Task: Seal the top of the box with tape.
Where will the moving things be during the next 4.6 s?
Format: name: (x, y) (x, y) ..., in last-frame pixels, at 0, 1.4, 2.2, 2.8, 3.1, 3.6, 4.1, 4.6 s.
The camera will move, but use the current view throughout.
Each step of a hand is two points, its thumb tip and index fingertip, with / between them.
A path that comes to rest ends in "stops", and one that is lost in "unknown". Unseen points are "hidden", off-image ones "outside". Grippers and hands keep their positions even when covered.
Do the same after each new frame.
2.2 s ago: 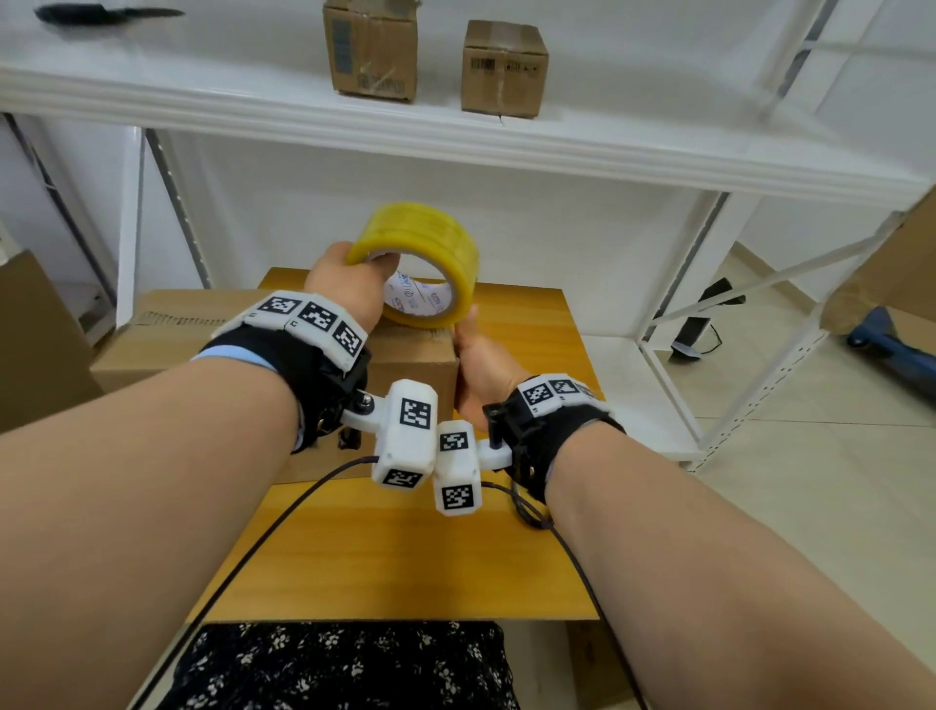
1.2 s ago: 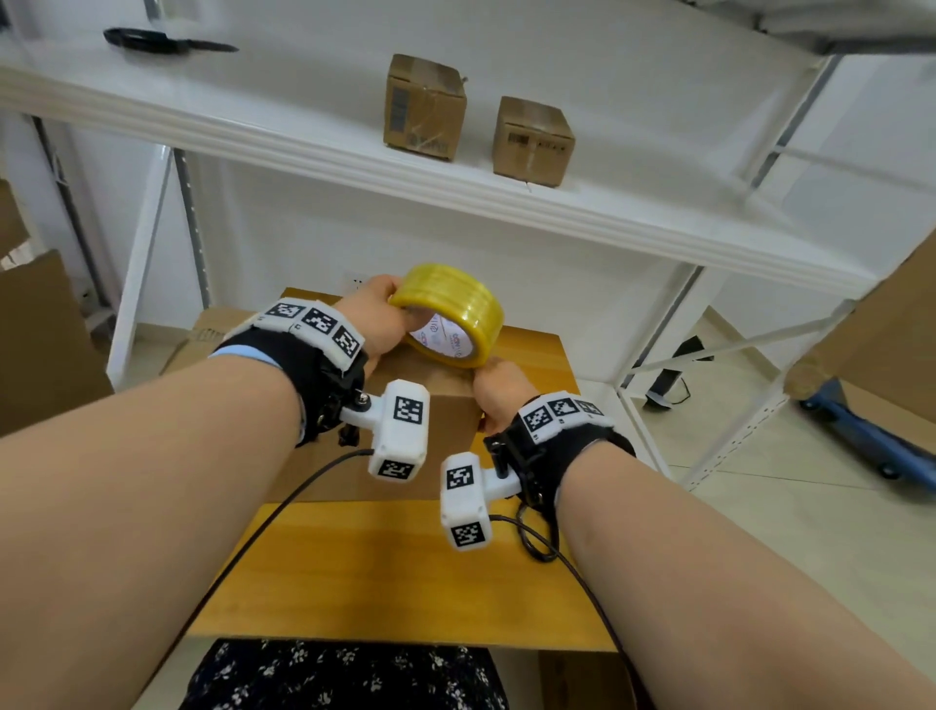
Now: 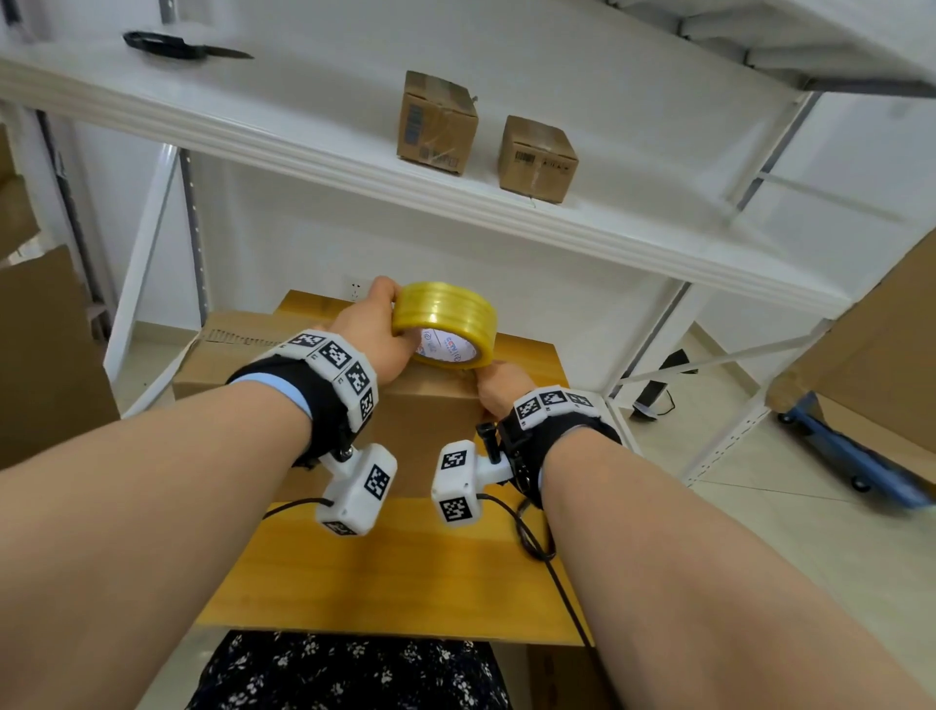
yellow packing tape roll: (445, 325) (459, 320) (421, 317) (415, 319) (418, 321) (424, 325) (431, 316) (406, 320)
large brown cardboard box: (339, 403) (375, 410) (383, 413) stops
left hand: (414, 327)/(403, 305) (442, 336)/(408, 323) (391, 316)/(374, 312) (390, 319)/(368, 331) (394, 321)/(370, 336) (396, 322)/(376, 336) (421, 333)/(388, 341) (367, 316)/(344, 318)
right hand: (486, 379)/(484, 377) (502, 375)/(497, 386) (508, 376)/(503, 364) (500, 365)/(498, 358) (511, 368)/(482, 374) (496, 384)/(480, 386) (481, 425)/(472, 368) (485, 416)/(468, 363)

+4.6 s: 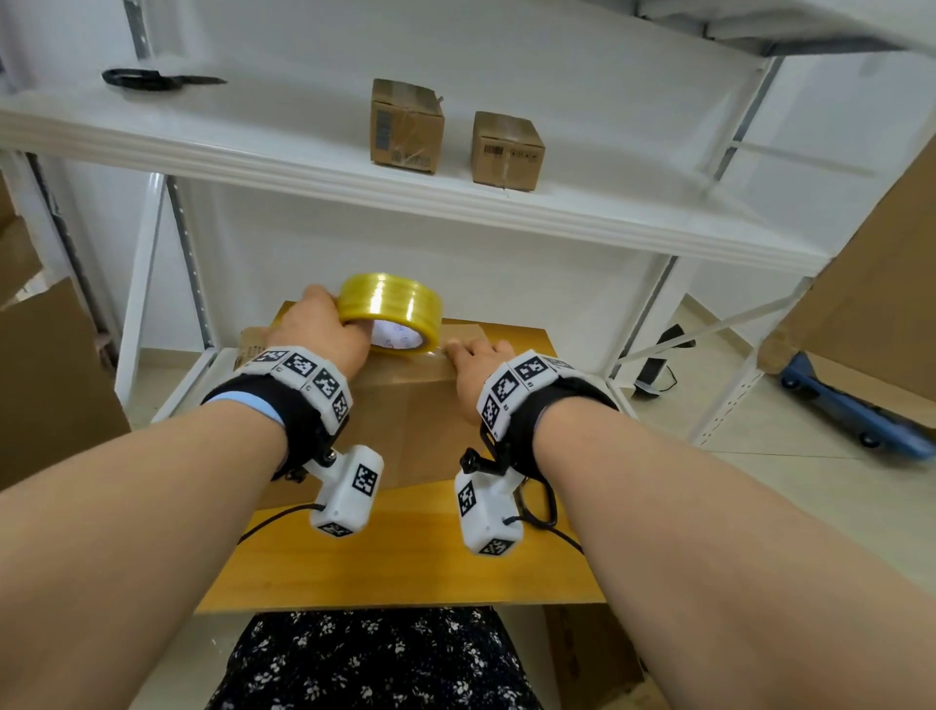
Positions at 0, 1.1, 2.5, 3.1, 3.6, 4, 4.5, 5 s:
yellow packing tape roll: (390, 313) (381, 318) (361, 307) (370, 305) (357, 306) (355, 307) (366, 307) (370, 309)
left hand: (353, 313)/(332, 318) (346, 314)/(342, 323) (329, 315)/(318, 336) (341, 323)/(316, 324) (329, 318)/(308, 322) (324, 321)/(312, 325) (340, 320)/(324, 327) (349, 322)/(329, 324)
right hand: (474, 397)/(455, 349) (447, 398)/(434, 363) (428, 385)/(423, 343) (416, 396)/(414, 344) (420, 392)/(408, 342) (431, 376)/(429, 371) (430, 375)/(425, 350) (431, 390)/(419, 344)

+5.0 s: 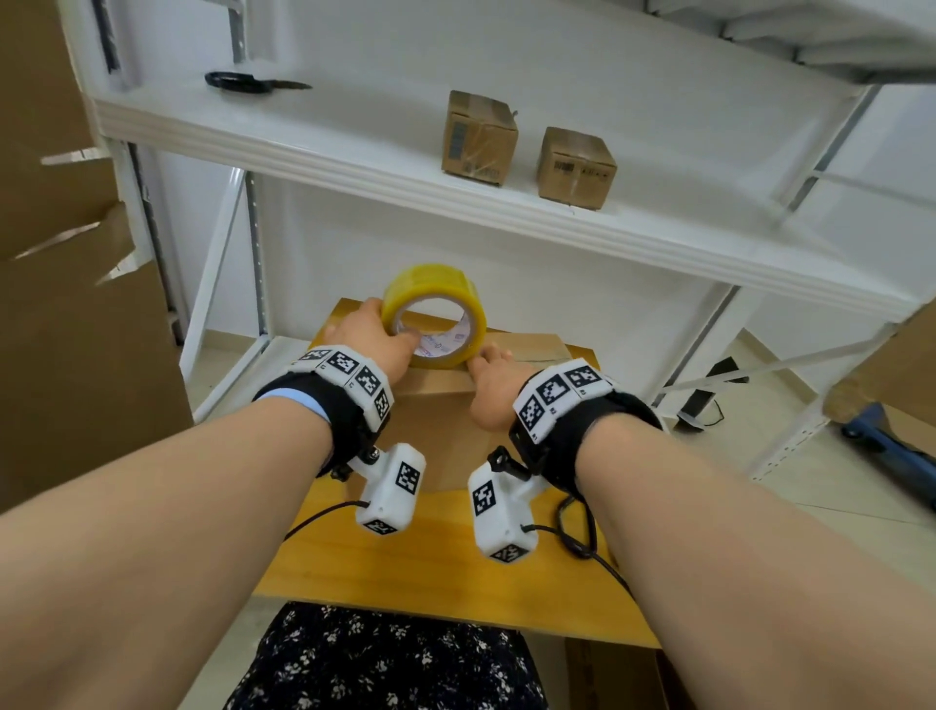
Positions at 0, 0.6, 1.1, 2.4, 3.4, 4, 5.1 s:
yellow packing tape roll: (433, 316) (403, 315) (421, 317) (381, 315) (416, 315) (390, 314) (333, 343)
large brown cardboard box: (443, 410) (441, 410) (445, 415) (437, 417) (479, 416) (483, 414) (487, 411)
left hand: (411, 328)/(392, 328) (375, 325)/(366, 334) (397, 328)/(378, 341) (351, 323)/(348, 338) (415, 331)/(400, 336) (384, 326)/(381, 347) (366, 353)/(364, 365)
right hand: (485, 403)/(475, 355) (495, 399)/(495, 354) (465, 406)/(467, 353) (450, 414)/(436, 342) (445, 412)/(446, 352) (446, 414)/(445, 349) (434, 422)/(428, 342)

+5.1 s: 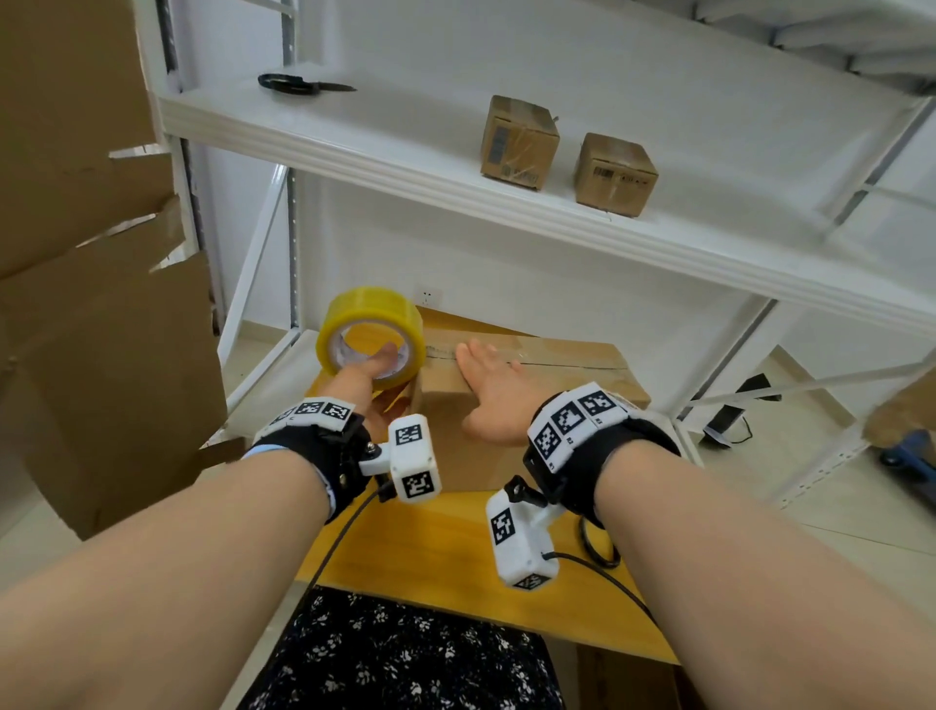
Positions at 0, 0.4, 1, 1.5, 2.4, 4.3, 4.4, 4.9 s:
yellow packing tape roll: (371, 338) (370, 347) (368, 361) (367, 377) (419, 159) (518, 228) (517, 226) (531, 232)
large brown cardboard box: (519, 413) (517, 418) (510, 413) (506, 409) (449, 336) (482, 377) stops
left hand: (403, 350)/(399, 361) (397, 363)/(398, 376) (396, 380)/(397, 392) (398, 392)/(403, 408) (427, 178)/(414, 223) (486, 227)/(476, 240) (496, 227)/(480, 249) (521, 253)/(484, 268)
right hand: (467, 421)/(463, 342) (449, 406)/(450, 340) (439, 391)/(435, 335) (417, 445)/(408, 325) (418, 269)/(471, 188) (546, 294)/(564, 266) (549, 288)/(573, 261) (560, 286)/(571, 323)

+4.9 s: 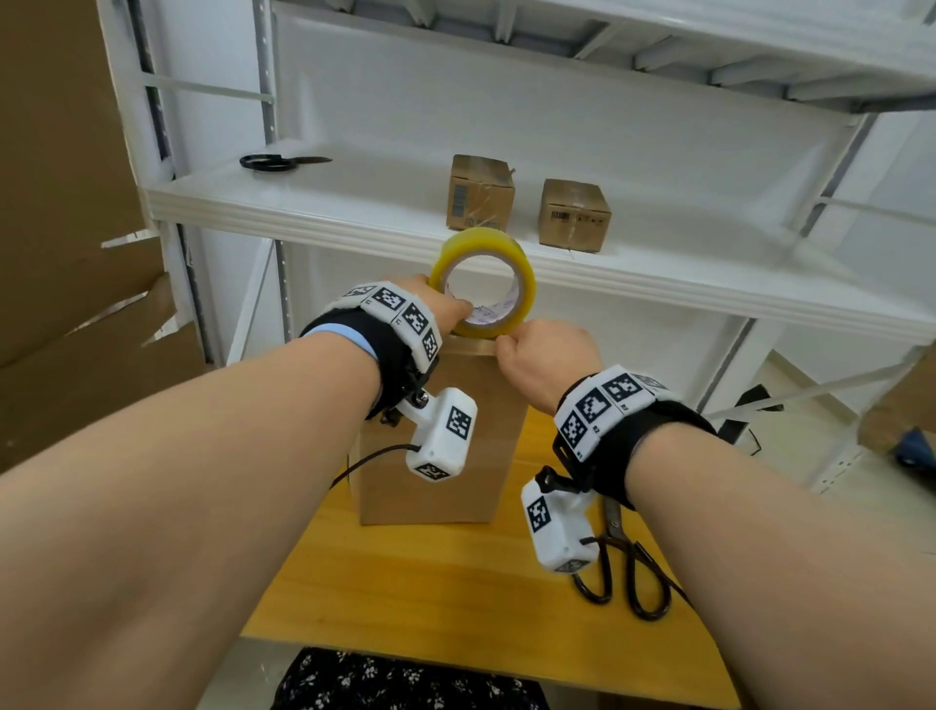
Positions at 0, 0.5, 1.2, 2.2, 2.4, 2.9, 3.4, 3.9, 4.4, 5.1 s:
yellow packing tape roll: (481, 283) (440, 278) (457, 281) (433, 280) (434, 280) (418, 277) (423, 281) (403, 278) (406, 282) (380, 278)
left hand: (474, 303)/(442, 318) (412, 286)/(401, 291) (453, 303)/(424, 316) (432, 298)/(397, 309) (412, 298)/(393, 306) (419, 299)/(399, 308) (429, 301)/(407, 319) (397, 297)/(376, 309) (410, 307)/(393, 318) (399, 300)/(381, 308)
right hand: (512, 330)/(524, 364) (507, 333)/(507, 361) (466, 334)/(476, 351) (442, 338)/(449, 358) (443, 336)/(456, 360) (436, 345)/(457, 331) (412, 353)/(441, 326) (402, 358)/(440, 335) (403, 378)/(439, 336) (404, 387)/(434, 315)

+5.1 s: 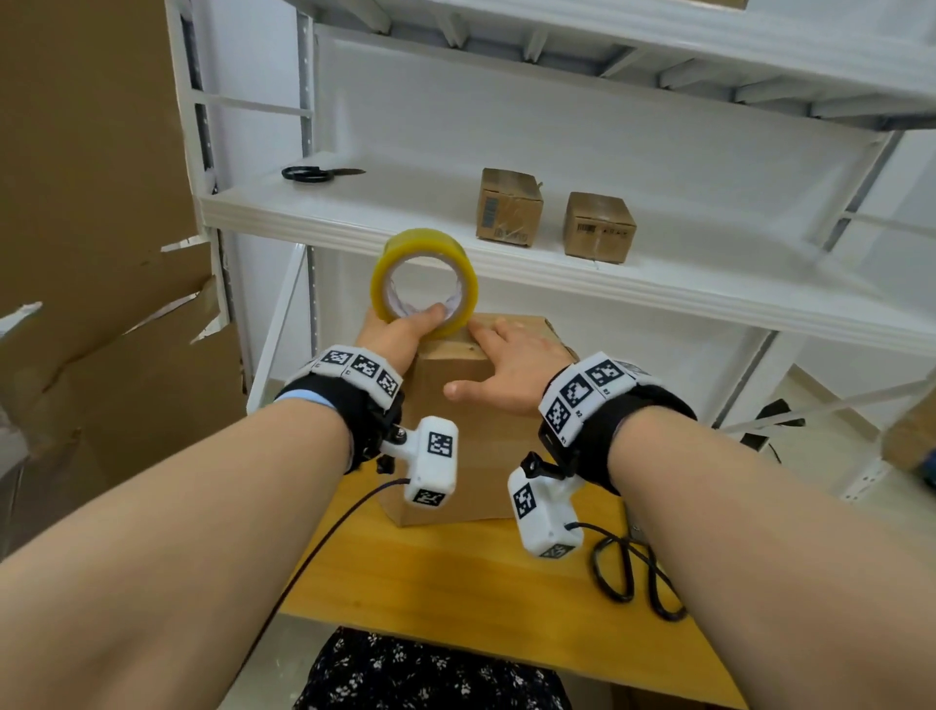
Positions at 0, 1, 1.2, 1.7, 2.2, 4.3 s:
large brown cardboard box: (471, 420) (482, 421) (487, 421) (483, 421) (492, 424) (494, 402)
large black-handled scissors: (633, 546) (633, 546) (633, 546) (633, 546) (633, 546) (683, 488)
left hand: (442, 304)/(422, 312) (434, 313)/(440, 333) (431, 316)/(435, 335) (417, 295)/(377, 285) (426, 246)/(402, 219) (572, 471)/(577, 478)
right hand: (445, 385)/(471, 320) (453, 363)/(478, 311) (438, 376)/(450, 338) (474, 359)/(499, 304) (539, 336)/(524, 309) (668, 503)/(676, 510)

